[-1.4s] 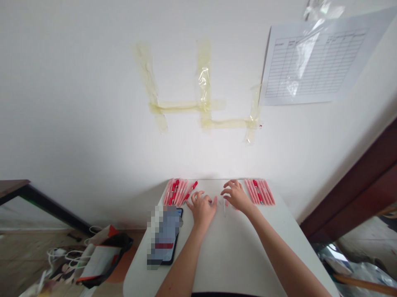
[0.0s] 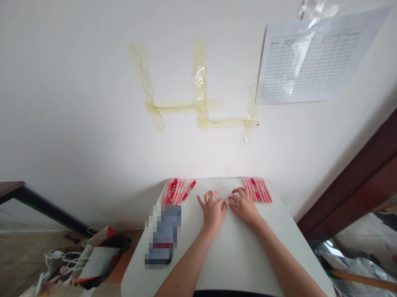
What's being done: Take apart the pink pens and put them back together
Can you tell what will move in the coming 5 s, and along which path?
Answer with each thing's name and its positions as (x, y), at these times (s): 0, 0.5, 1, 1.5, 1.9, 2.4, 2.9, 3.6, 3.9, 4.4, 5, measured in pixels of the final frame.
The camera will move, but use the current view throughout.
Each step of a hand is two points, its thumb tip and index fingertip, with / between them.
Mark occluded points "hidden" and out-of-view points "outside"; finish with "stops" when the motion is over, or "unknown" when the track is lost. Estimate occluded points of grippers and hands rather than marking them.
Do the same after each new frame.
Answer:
right hand: (232, 203)/(228, 198) (232, 202)/(228, 197) (230, 200)/(228, 199) (230, 201)/(230, 200) (232, 200)/(231, 201) (233, 201)/(232, 200) (233, 201)/(232, 201) (232, 201)/(231, 202) (232, 202)/(231, 203) (232, 202)/(231, 203) (242, 200)/(232, 199)

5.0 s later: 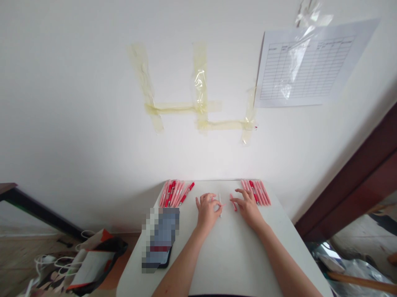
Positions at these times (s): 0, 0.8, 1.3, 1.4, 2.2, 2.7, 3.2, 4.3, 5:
left hand: (220, 208)/(221, 208) (219, 206)/(220, 207) (221, 204)/(222, 202) (221, 204)/(221, 199) (214, 204)/(215, 200) (212, 204)/(214, 201) (213, 206)/(215, 203) (215, 204)/(216, 205) (212, 202)/(213, 201)
right hand: (241, 202)/(231, 201) (234, 203)/(231, 201) (231, 205)/(228, 203) (230, 205)/(228, 203) (235, 199)/(234, 196) (236, 201)/(232, 200) (238, 202)/(232, 204) (228, 200)/(220, 199) (224, 200)/(221, 204)

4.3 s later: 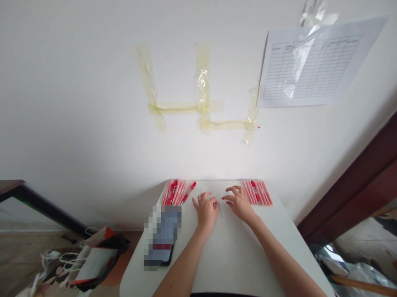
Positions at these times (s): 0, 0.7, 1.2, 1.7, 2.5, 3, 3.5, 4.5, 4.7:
white pen refill: (221, 205) (220, 207) (226, 201) (226, 200) (228, 199) (226, 201) (226, 201) (229, 196) (230, 197)
right hand: (229, 200)/(222, 199) (225, 200)/(222, 204) (231, 197)/(228, 198) (234, 198)/(231, 198) (236, 198)/(234, 198) (233, 200)/(230, 199) (233, 200)/(229, 200) (238, 197)/(235, 196) (237, 198)/(234, 196)

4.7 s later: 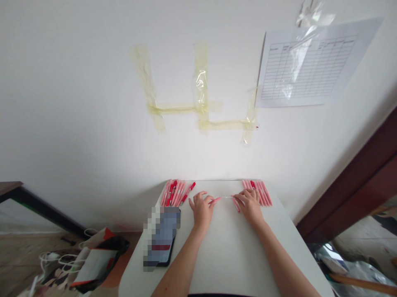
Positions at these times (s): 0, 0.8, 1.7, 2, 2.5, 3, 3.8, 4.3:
white pen refill: (230, 197) (227, 200) (227, 200) (226, 199) (226, 200) (222, 195) (219, 198) (219, 200)

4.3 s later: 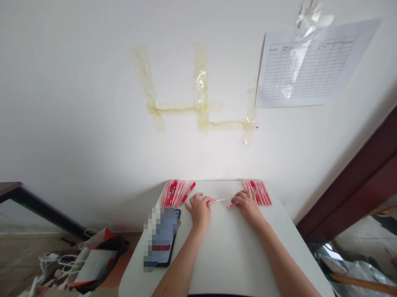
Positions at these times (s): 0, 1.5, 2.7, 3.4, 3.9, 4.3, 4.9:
right hand: (237, 201)/(232, 202) (234, 201)/(230, 199) (234, 199)/(230, 194) (233, 202)/(231, 194) (234, 200)/(231, 196) stops

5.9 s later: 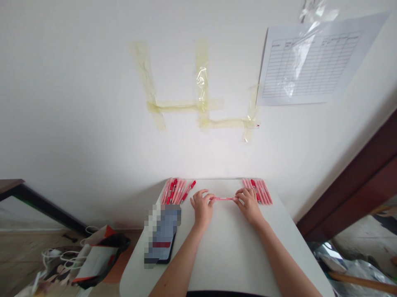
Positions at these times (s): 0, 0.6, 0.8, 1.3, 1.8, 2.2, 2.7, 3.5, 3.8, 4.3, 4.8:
pink pen front barrel: (216, 199) (216, 199) (216, 198) (217, 200) (217, 198) (218, 198) (218, 198) (217, 198) (218, 199) (219, 197) (242, 206)
pink pen rear barrel: (230, 199) (230, 198) (230, 198) (231, 200) (231, 197) (231, 197) (232, 197) (231, 197) (232, 198) (233, 195) (250, 196)
left hand: (213, 200)/(215, 199) (213, 199)/(215, 198) (213, 199)/(215, 199) (214, 200)/(216, 200) (213, 200)/(215, 196) (213, 199)/(214, 199) (213, 198)/(215, 198) (213, 198)/(215, 198) (214, 198)/(216, 200) (216, 199)/(216, 197) (219, 206)/(220, 198)
right hand: (234, 199)/(234, 199) (233, 200)/(234, 196) (233, 199)/(234, 197) (234, 199)/(234, 200) (235, 196)/(234, 196) (236, 195)/(236, 197) (236, 195)/(237, 197) (236, 195)/(236, 198) (237, 195)/(237, 202) (237, 193)/(239, 194) (256, 185)/(252, 187)

